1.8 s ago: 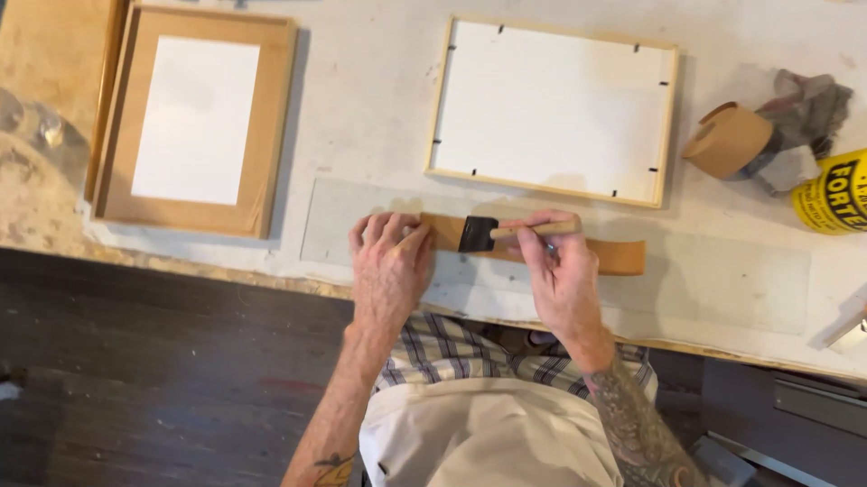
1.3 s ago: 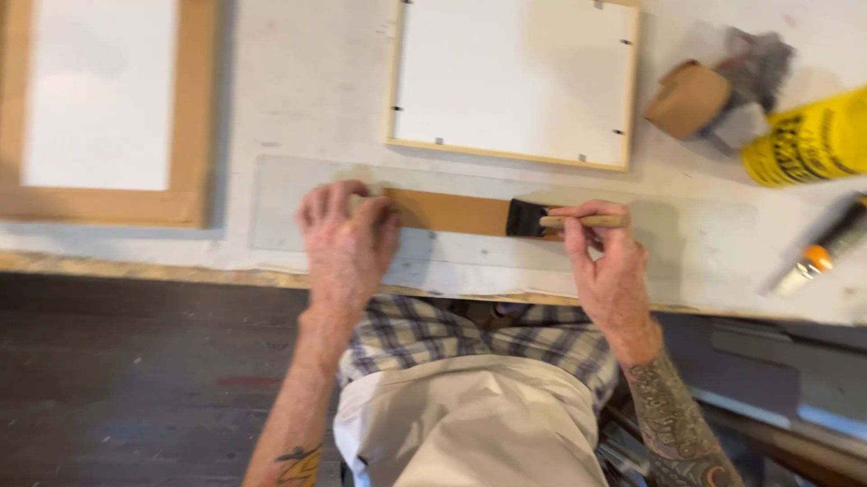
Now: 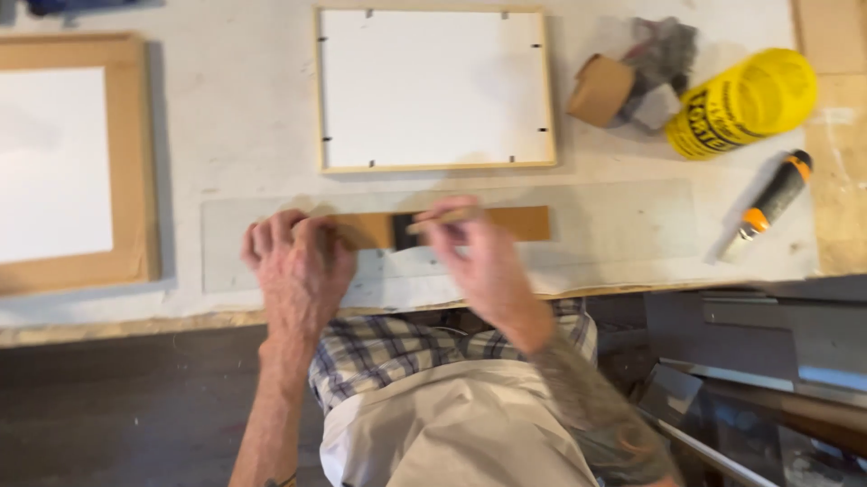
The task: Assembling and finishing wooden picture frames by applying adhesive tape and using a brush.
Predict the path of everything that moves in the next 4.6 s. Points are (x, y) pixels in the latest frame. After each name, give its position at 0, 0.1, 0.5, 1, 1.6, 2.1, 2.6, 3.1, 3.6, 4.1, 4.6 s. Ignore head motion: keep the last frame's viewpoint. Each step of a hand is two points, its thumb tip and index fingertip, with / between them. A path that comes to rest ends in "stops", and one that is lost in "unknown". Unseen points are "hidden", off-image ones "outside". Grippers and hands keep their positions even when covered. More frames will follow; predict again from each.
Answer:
foam brush with wooden handle: (431, 225) (463, 219) (597, 183) (275, 251) (251, 235) outside (756, 80) stops
cut strip of brown paper tape: (433, 227) (437, 227) (433, 232) (521, 217) (429, 232) (438, 230) (441, 235) (441, 224) (445, 169) (436, 160) (433, 160)
left hand: (340, 250)/(329, 232) (340, 247)/(331, 230) (408, 276)/(422, 259) (523, 287)/(498, 282) (519, 288)/(491, 285) (482, 265)/(496, 215) (471, 243)/(479, 215) (423, 240)/(403, 197) (319, 194)/(310, 164) (332, 167)/(328, 126) (327, 157)/(330, 130)
right hand: (425, 232)/(424, 217) (457, 221)/(458, 206) (611, 172)/(597, 172) (277, 251)/(298, 242) (247, 231)/(267, 224) outside (792, 96)/(836, 70) (531, 213)/(528, 201) (541, 162)/(545, 155) (525, 167)/(533, 159) (526, 169)/(530, 167)

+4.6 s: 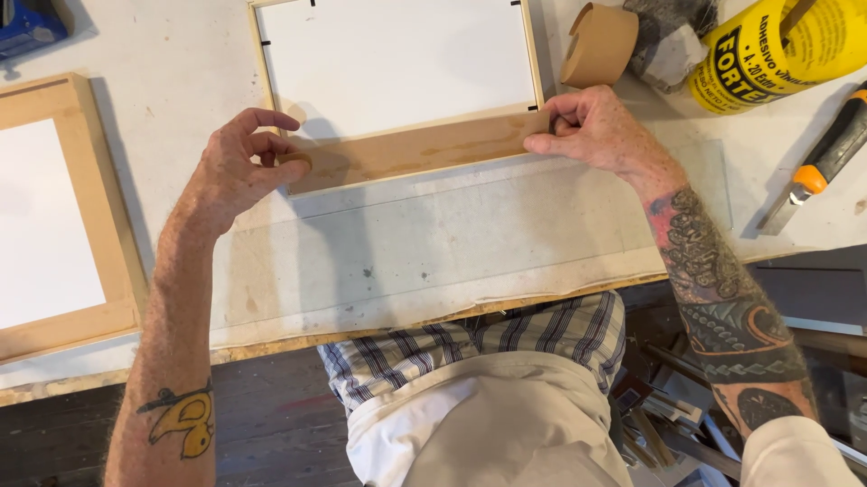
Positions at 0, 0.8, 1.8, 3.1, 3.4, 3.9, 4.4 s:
left hand: (298, 166)/(298, 134) (298, 167)/(298, 132) (301, 169)/(301, 132) (301, 165)/(294, 136) (299, 173)/(293, 144) (305, 185)/(295, 142) (305, 186)/(287, 138)
right hand: (525, 145)/(531, 141) (527, 148)/(528, 140) (544, 142)/(564, 134) (550, 144)/(575, 127) (567, 140)/(591, 121) (555, 145)/(579, 134) (556, 148)/(578, 138)

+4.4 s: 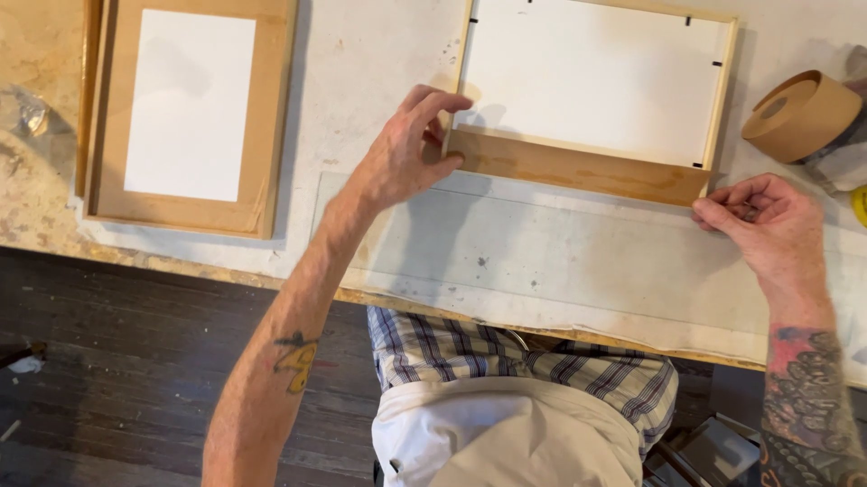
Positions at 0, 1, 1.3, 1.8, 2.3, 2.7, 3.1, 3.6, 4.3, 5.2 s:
left hand: (457, 159)/(466, 109) (539, 265)/(539, 207) (848, 408)/(847, 243) (637, 368)/(664, 273) (458, 180)/(462, 170) (457, 182)/(456, 173) (449, 184)/(451, 174) (445, 185)/(446, 172) (447, 170)/(450, 161) (448, 180)/(442, 167)
right hand: (699, 206)/(728, 205) (751, 276)/(761, 233) outside/(814, 246) (664, 262)/(651, 184) (683, 210)/(691, 202) (655, 204)/(659, 194) (537, 190)/(529, 175) (473, 168)/(455, 160) (525, 184)/(525, 177) (606, 209)/(608, 187)

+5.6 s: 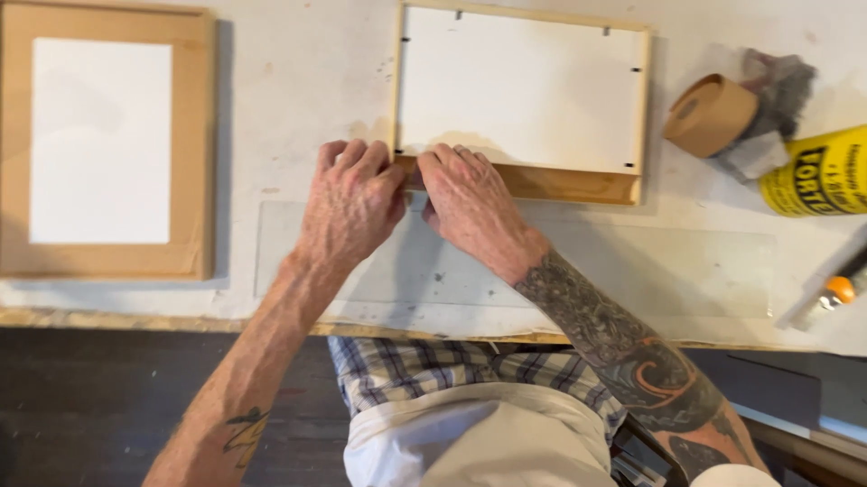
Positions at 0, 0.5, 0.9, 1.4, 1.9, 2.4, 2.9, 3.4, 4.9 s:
gray rag: (767, 108) (767, 108) (767, 108) (767, 108) (762, 104) (507, 152) (452, 131) (461, 119) (637, 154)
left hand: (399, 195)/(392, 185) (398, 198)/(393, 190) (398, 198)/(393, 186) (397, 202)/(396, 186) (441, 221)/(425, 190) (490, 254)/(454, 198) (487, 257)/(445, 195) (488, 257)/(451, 198) (486, 243)/(450, 198)
right hand: (435, 210)/(431, 184) (609, 210)/(615, 205) (567, 215)/(569, 203) (485, 211)/(483, 190) (757, 100)/(760, 70) (532, 158)/(482, 173) (473, 170)/(419, 174) (444, 122)/(415, 124) (660, 184)/(636, 183)

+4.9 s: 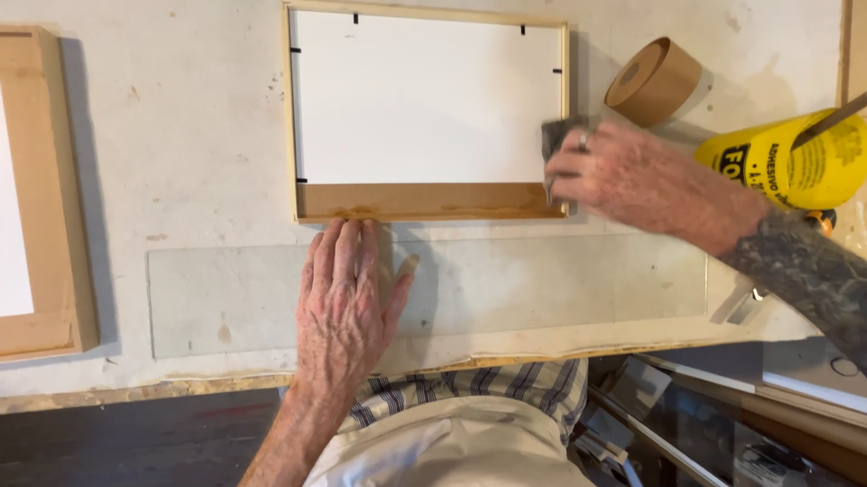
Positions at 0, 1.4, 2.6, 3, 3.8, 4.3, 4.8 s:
cut strip of brown paper tape: (431, 202) (431, 202) (431, 202) (431, 202) outside (473, 23) (460, 21)
light wooden picture frame with white backing: (428, 114) (428, 114) (428, 114) (436, 115) (470, 84) (464, 112) (474, 109)
gray rag: (566, 156) (575, 232) (820, 26) (729, 63) stops
left hand: (411, 268)/(365, 223) (284, 237)/(285, 198) (350, 265)/(341, 226) (465, 232)/(439, 215) outside (465, 42)/(462, 6) (422, 90)/(373, 30)
right hand: (592, 185)/(567, 185) (540, 233)/(531, 213) outside (396, 42)/outside (519, 213)/(497, 203) (536, 210)/(480, 211) (548, 217)/(619, 159)

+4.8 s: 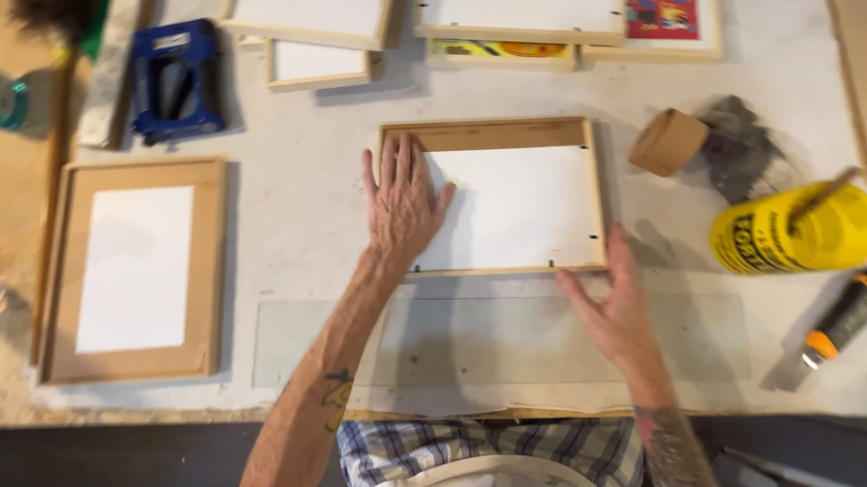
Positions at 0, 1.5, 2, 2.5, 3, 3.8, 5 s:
roll of brown paper tape: (668, 142) (535, 255) (485, 233) (492, 246) (490, 249) (489, 248) (667, 249)
left hand: (453, 184)/(416, 146) (475, 287)/(470, 237) (389, 264)/(388, 252) (399, 270)/(384, 262) (397, 279)/(387, 263) stops
right hand: (553, 279)/(616, 230) (546, 305)/(552, 243) (471, 273)/(469, 218) (472, 274)/(470, 226) (472, 276)/(467, 228) (481, 278)/(476, 221) (661, 269)/(637, 228)

